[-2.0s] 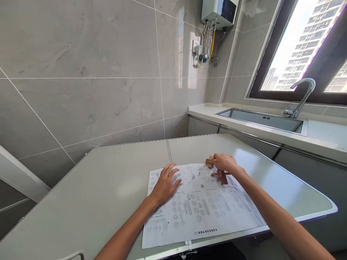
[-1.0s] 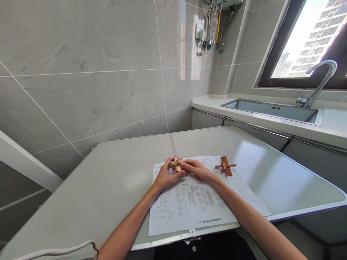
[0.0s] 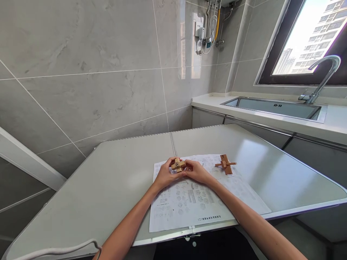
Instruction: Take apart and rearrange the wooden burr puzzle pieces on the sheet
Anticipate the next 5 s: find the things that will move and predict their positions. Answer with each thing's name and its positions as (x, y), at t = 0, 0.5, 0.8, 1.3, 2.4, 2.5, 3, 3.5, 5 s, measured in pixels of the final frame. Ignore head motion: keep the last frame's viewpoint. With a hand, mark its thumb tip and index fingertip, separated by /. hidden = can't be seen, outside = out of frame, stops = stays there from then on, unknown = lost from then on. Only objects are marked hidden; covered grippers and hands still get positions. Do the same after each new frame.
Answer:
light wooden burr puzzle: (178, 165) (179, 165) (178, 164) (176, 162) (176, 164) (177, 165) (176, 161) (176, 170) (176, 172)
left hand: (187, 174)/(181, 161) (187, 173)/(181, 159) (186, 173)/(182, 158) (182, 169)/(179, 157) (185, 171)/(181, 159) (186, 172)/(182, 158) (184, 169)/(179, 156) (180, 178)/(174, 165) (183, 176)/(183, 166)
right hand: (182, 172)/(181, 169) (183, 172)/(185, 170) (182, 173)/(180, 167) (181, 169)/(179, 166) (182, 171)/(178, 169) (182, 171)/(178, 169) (182, 169)/(181, 168) (185, 164)/(187, 166) (182, 170)/(185, 173)

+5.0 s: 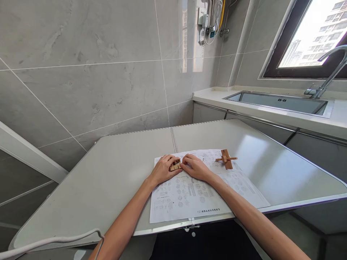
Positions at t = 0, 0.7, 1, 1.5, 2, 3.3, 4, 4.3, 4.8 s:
light wooden burr puzzle: (175, 166) (164, 159) (165, 159) hidden hidden hidden hidden (158, 160) (158, 160)
brown notched wooden slat: (227, 160) (227, 160) (227, 160) (229, 162) (232, 161) (226, 160) (224, 158) (208, 147) (187, 162)
left hand: (182, 170)/(182, 161) (168, 160)/(166, 155) (171, 160)/(168, 153) (172, 161)/(171, 155) (172, 162)/(171, 157) (174, 163)/(173, 158) (174, 164)/(173, 159) (179, 163)/(179, 159) (185, 168)/(184, 152)
right hand: (182, 164)/(184, 167) (207, 145)/(207, 150) (218, 146)/(213, 152) (221, 147)/(215, 152) (225, 148)/(222, 154) (214, 147)/(214, 147) (213, 148)/(213, 149) (200, 148)/(198, 152) (183, 169)/(187, 173)

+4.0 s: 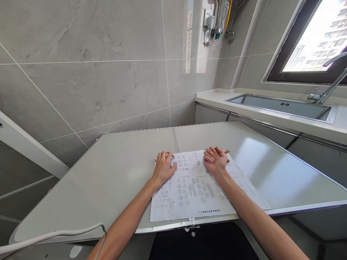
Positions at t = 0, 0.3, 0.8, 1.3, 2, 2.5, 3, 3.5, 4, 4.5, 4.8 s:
brown notched wooden slat: (227, 159) (211, 147) (189, 161) (187, 163) (182, 156) (184, 154) (183, 155) (183, 155) (178, 159) (177, 169) (178, 168)
brown notched wooden slat: hidden hidden hidden hidden hidden (178, 156) (175, 156) (173, 148) (169, 146) (172, 147) (176, 150)
brown slotted wooden slat: hidden hidden hidden hidden hidden (187, 155) (186, 155) (173, 145) (169, 144) (172, 146) (177, 149)
left hand: (175, 163)/(175, 158) (180, 162)/(180, 158) (187, 168)/(186, 151) (187, 173)/(188, 153) (186, 164)/(178, 149) (178, 154)/(176, 149) (175, 153)/(176, 150) (172, 150)/(171, 149) (169, 149)/(169, 149) (171, 150)/(172, 149) (176, 152)/(176, 151)
right hand: (215, 149)/(215, 150) (202, 148)/(200, 152) (185, 169)/(189, 173) (182, 171)/(183, 175) (184, 161)/(184, 166) (184, 160)/(182, 162) (183, 161)/(180, 163) (183, 162)/(182, 167) (181, 164)/(183, 168) (180, 170)/(184, 173) (181, 168)/(184, 169)

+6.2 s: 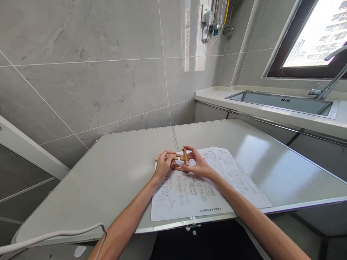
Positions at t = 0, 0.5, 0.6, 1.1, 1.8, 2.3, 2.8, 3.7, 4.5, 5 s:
brown notched wooden slat: (179, 168) (179, 168) (179, 168) (179, 168) (179, 168) (179, 168) (191, 176) (191, 178) (184, 173) (182, 171)
brown notched wooden slat: (179, 157) (176, 156) (176, 156) (176, 156) (170, 151) (183, 164) (184, 169) (184, 170) (182, 171) (182, 168)
brown slotted wooden slat: (185, 157) (185, 158) (185, 158) (185, 157) (194, 151) (193, 151) (188, 157) (187, 160) hidden hidden
left hand: (175, 154)/(176, 156) (171, 153)/(171, 154) (171, 153)/(171, 154) (171, 152)/(171, 154) (165, 149)/(165, 150) (179, 156)/(178, 160) (186, 168)/(184, 170) (187, 172)/(186, 169) (185, 177)/(189, 169) (184, 173)/(187, 166)
right hand: (182, 167)/(183, 148) (181, 167)/(183, 151) (181, 167)/(183, 151) (181, 166)/(183, 150) (188, 155)/(192, 144) (191, 152)/(189, 146) (187, 158)/(184, 155) (185, 161)/(181, 159) (189, 157)/(186, 157) (189, 158)/(186, 158)

